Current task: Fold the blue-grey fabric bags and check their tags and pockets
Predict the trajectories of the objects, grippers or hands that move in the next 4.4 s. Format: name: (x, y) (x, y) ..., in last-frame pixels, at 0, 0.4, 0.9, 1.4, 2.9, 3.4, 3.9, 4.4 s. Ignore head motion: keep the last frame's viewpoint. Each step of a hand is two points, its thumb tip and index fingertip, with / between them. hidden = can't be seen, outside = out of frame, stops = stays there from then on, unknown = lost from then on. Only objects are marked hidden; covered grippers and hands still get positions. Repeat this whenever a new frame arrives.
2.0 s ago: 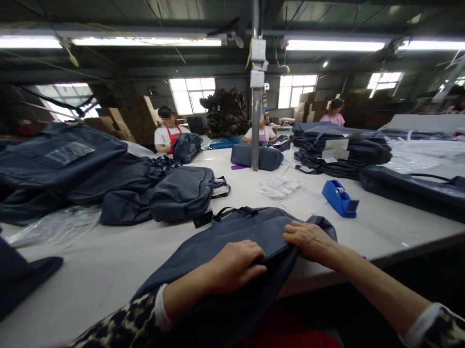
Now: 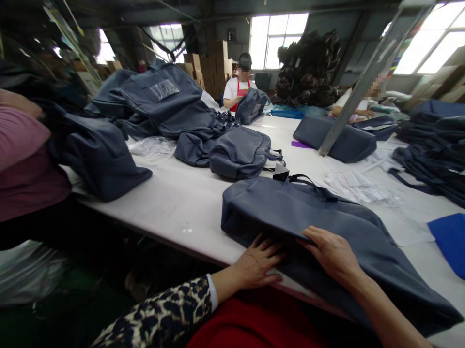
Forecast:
blue-grey fabric bag with black tag: (320, 237) (335, 254) (336, 255) (328, 247) (314, 264) (331, 263) (310, 247) (316, 241)
left hand: (284, 281)/(290, 253) (282, 278)/(285, 258) (266, 268)/(280, 264) (276, 256)/(276, 256) (279, 253)/(282, 255) (289, 227)/(285, 226) (297, 236)/(292, 234) (343, 248)/(335, 245)
right hand: (306, 241)/(302, 244) (296, 271)/(287, 260) (293, 266)/(289, 259) (285, 270)/(288, 258) (399, 273)/(405, 251) (452, 257)/(434, 246) (429, 343)/(441, 345) (450, 329)/outside

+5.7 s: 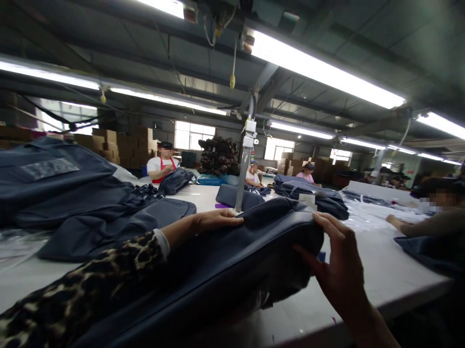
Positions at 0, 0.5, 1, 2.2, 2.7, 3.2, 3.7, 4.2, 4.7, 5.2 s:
blue-grey fabric bag with black tag: (232, 266) (226, 274) (227, 274) (232, 283) (246, 235) (230, 290) (206, 289) (202, 295) (203, 293) (207, 284)
left hand: (247, 221)/(241, 235) (245, 230)/(239, 241) (250, 236)/(241, 248) (173, 320)/(193, 278) (206, 228)/(208, 223) outside/(198, 340) (268, 315)/(275, 293) (273, 335)/(276, 292) (267, 344)/(279, 306) (262, 325)/(277, 313)
right hand: (298, 243)/(315, 215) (301, 250)/(302, 246) (270, 267)/(280, 272) (266, 258)/(274, 254) (270, 226)/(275, 222) (269, 325)/(263, 332) outside/(264, 338) (295, 282)/(304, 289) (306, 288)/(303, 297) (301, 300)/(298, 297)

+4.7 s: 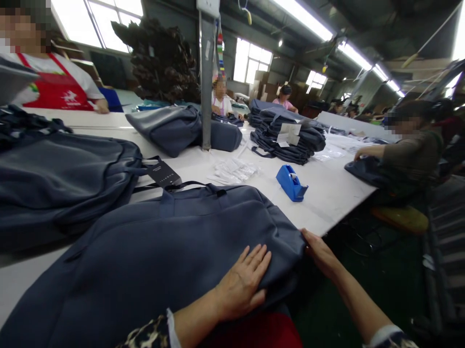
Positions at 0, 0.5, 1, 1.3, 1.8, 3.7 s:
blue-grey fabric bag with black tag: (171, 266) (174, 257) (178, 250) (164, 249) (160, 256) (139, 250)
left hand: (261, 291)/(272, 255) (256, 284)/(274, 269) (261, 289)/(277, 277) (254, 267)/(265, 259) (259, 275)/(267, 264) (184, 241)/(193, 235)
right hand: (300, 231)/(292, 236) (295, 244)/(288, 237) (295, 238)/(295, 235) (275, 223)/(282, 224) (278, 213)/(281, 222) outside/(56, 336)

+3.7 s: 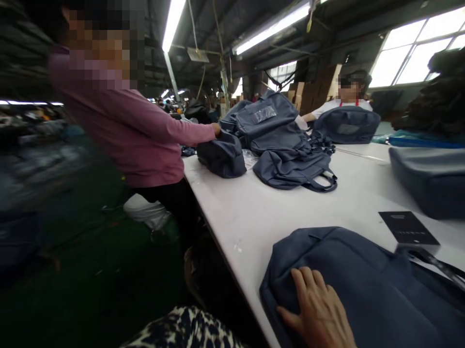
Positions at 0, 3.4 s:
blue-grey fabric bag with black tag: (360, 295) (342, 283)
left hand: outside (271, 269)/(273, 272)
right hand: (288, 298)/(291, 274) (272, 319)/(263, 297)

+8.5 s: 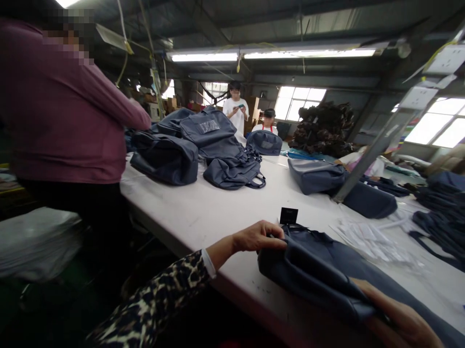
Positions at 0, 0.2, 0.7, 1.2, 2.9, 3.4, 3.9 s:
blue-grey fabric bag with black tag: (341, 278) (343, 280) (347, 281) (334, 277) (359, 291) (350, 281) (333, 277)
left hand: (291, 247)/(281, 250) (288, 259)/(288, 247) (287, 264)/(291, 272) (288, 255)/(288, 258) (322, 245)/(320, 247) (347, 279)/(336, 263) (342, 254)/(326, 261)
right hand: (361, 311)/(342, 284) (357, 313)/(340, 283) (351, 308)/(334, 284) (324, 305)/(322, 259) (397, 307)/(401, 298) (369, 314)/(367, 285) (332, 287)/(335, 286)

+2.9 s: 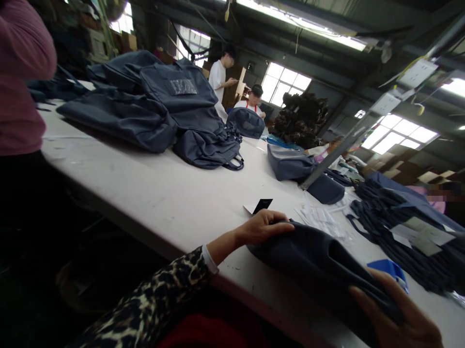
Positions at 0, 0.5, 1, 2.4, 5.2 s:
blue-grey fabric bag with black tag: (323, 271) (317, 263) (304, 261) (296, 258) (308, 260)
left hand: (299, 232)/(294, 232) (316, 263)/(307, 247) (318, 242)/(299, 246) (232, 238)/(229, 243) (277, 263)/(280, 247)
right hand: (351, 283)/(352, 274) (328, 289)/(329, 265) (303, 270)/(304, 267) (235, 276)/(229, 260) (229, 282)/(227, 270)

